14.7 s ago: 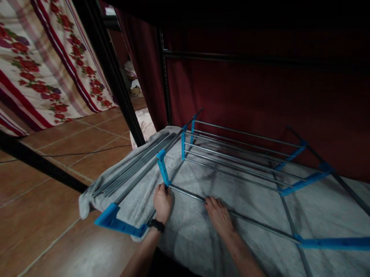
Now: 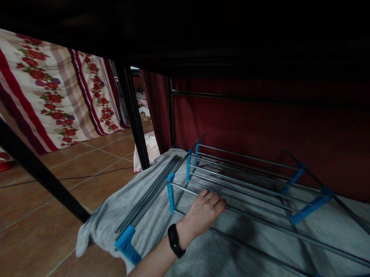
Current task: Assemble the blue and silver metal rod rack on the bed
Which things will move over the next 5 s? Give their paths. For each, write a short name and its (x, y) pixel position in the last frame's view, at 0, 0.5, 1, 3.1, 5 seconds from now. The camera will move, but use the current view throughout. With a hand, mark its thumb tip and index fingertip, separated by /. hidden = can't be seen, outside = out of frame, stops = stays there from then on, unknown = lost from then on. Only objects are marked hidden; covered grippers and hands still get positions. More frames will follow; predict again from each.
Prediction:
silver metal rod: (243, 214) (245, 215) (245, 216) (246, 217) (240, 235)
left hand: (226, 211)/(226, 205) (224, 212)/(226, 205) (192, 207)/(194, 206) (176, 186)/(177, 190) (178, 184)/(173, 177)

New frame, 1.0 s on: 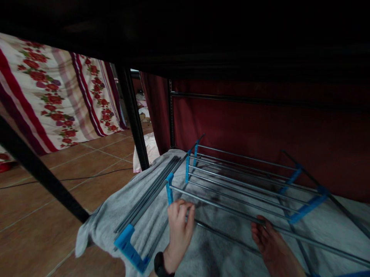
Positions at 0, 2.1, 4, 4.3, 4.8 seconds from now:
silver metal rod: (243, 215) (243, 216) (239, 235) (239, 222) (245, 235)
left hand: (191, 206)/(193, 205) (175, 186)/(175, 190) (176, 184)/(172, 177) (176, 184)/(172, 177) (175, 187)/(175, 182)
right hand: (266, 224)/(258, 219) (270, 225)/(263, 225) (247, 243)/(241, 241) (241, 227)/(236, 223) (258, 250)/(254, 237)

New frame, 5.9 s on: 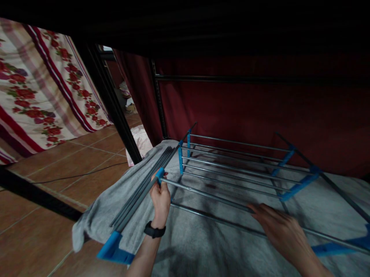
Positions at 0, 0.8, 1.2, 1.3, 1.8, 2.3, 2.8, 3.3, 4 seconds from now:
blue and silver rod rack: (230, 182) (232, 181) (238, 184) (238, 184) (238, 184) (234, 186) (237, 187) (235, 188) hidden
silver metal rod: (240, 207) (233, 200) (235, 198) (237, 199) (234, 197) (240, 198) (242, 197) (240, 196) (236, 196)
left hand: (165, 178)/(166, 173) (165, 178)/(159, 169) unknown
right hand: (260, 217)/(247, 208) (253, 209)/(244, 201) (250, 208)/(247, 196) (251, 207)/(248, 196) outside outside/(358, 217) outside/(361, 220) outside/(356, 220) unknown

